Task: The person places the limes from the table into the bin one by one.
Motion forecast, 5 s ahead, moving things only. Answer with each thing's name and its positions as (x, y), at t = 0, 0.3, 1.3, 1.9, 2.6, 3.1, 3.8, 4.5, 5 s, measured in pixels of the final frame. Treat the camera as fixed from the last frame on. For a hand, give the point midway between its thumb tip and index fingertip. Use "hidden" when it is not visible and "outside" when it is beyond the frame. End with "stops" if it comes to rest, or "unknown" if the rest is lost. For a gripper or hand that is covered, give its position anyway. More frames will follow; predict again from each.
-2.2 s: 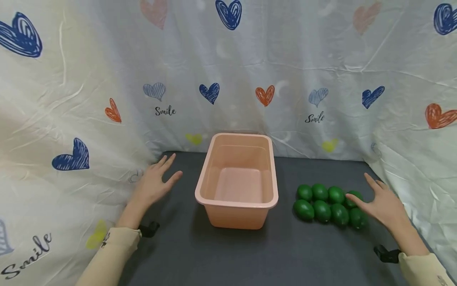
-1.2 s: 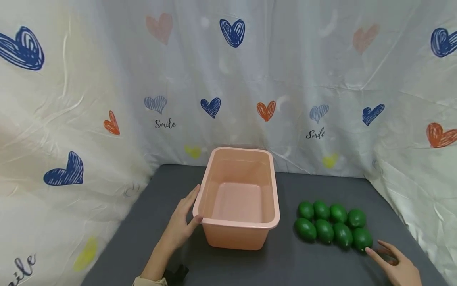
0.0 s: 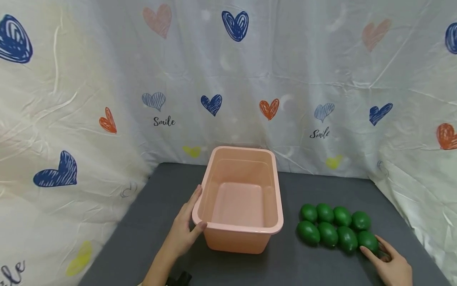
green lime: (368, 242) (368, 242) (361, 223) (325, 209) (299, 196) (285, 184) (266, 186) (234, 186) (234, 186)
right hand: (351, 238) (352, 238) (347, 218) (312, 204) (287, 194) (274, 183) (256, 185) (258, 187) (276, 198)

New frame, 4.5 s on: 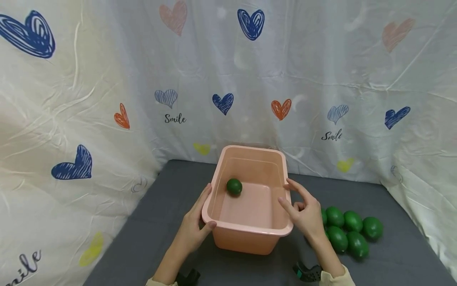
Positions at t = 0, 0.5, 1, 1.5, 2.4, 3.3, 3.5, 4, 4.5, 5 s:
green lime: (358, 245) (358, 245) (358, 245) (358, 245) (359, 246) (361, 243) (360, 242) (365, 239) (358, 221) (329, 208)
right hand: (268, 187) (286, 200) (321, 214) (336, 231) (342, 242) (344, 242) (345, 241) (351, 236) (343, 219) (312, 206)

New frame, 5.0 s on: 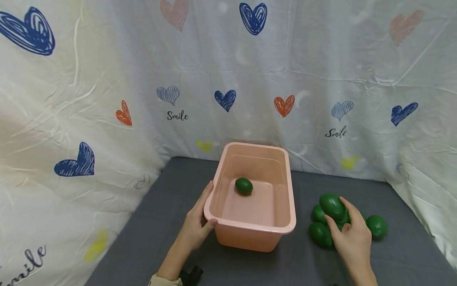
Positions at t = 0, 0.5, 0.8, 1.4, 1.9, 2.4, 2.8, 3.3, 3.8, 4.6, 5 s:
green lime: (332, 207) (313, 193) (301, 187) (283, 188) (282, 191) (262, 190) stops
right hand: (315, 204) (296, 192) (285, 187) (269, 187) (272, 188) (274, 190) (283, 191) (305, 201) (332, 213) (324, 226) (323, 228)

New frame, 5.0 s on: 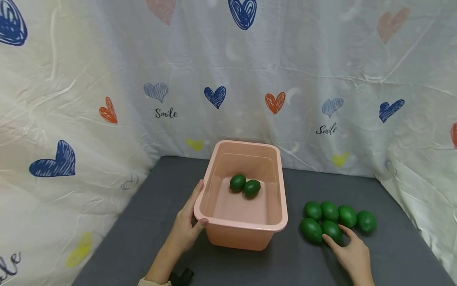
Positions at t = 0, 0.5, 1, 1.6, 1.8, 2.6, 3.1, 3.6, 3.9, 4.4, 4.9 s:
green lime: (331, 232) (330, 232) (335, 229) (333, 220) (333, 215) (313, 185) (286, 180) (268, 181) (272, 182) (230, 195) (230, 195)
right hand: (314, 225) (314, 226) (318, 224) (316, 217) (317, 211) (297, 186) (271, 182) (255, 182) (258, 183) (261, 184) (275, 186)

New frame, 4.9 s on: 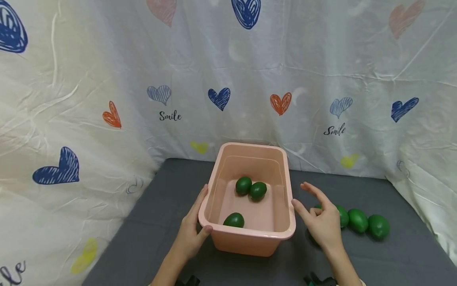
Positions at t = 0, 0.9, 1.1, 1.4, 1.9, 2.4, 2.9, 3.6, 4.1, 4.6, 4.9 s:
green lime: (322, 238) (322, 238) (322, 238) (322, 238) (317, 235) (318, 234) (321, 231) (325, 226) (330, 208) (317, 195) (304, 190)
right hand: (282, 190) (311, 206) (314, 213) (311, 222) (302, 231) (303, 231) (305, 229) (310, 222) (313, 205) (302, 193) (289, 189)

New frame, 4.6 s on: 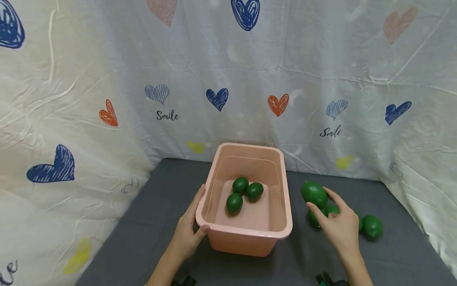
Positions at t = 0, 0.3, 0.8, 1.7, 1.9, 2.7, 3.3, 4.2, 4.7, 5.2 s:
green lime: (314, 195) (301, 190) (275, 190) (229, 225) (229, 225) hidden hidden hidden hidden hidden
green lime: (372, 226) (372, 226) (372, 226) (372, 226) (372, 226) (372, 226) (372, 226) (370, 222) (371, 223) (382, 216)
right hand: (298, 193) (285, 189) (261, 189) (273, 193) (282, 195) (333, 206) (361, 218) (356, 219) (357, 219) (365, 213)

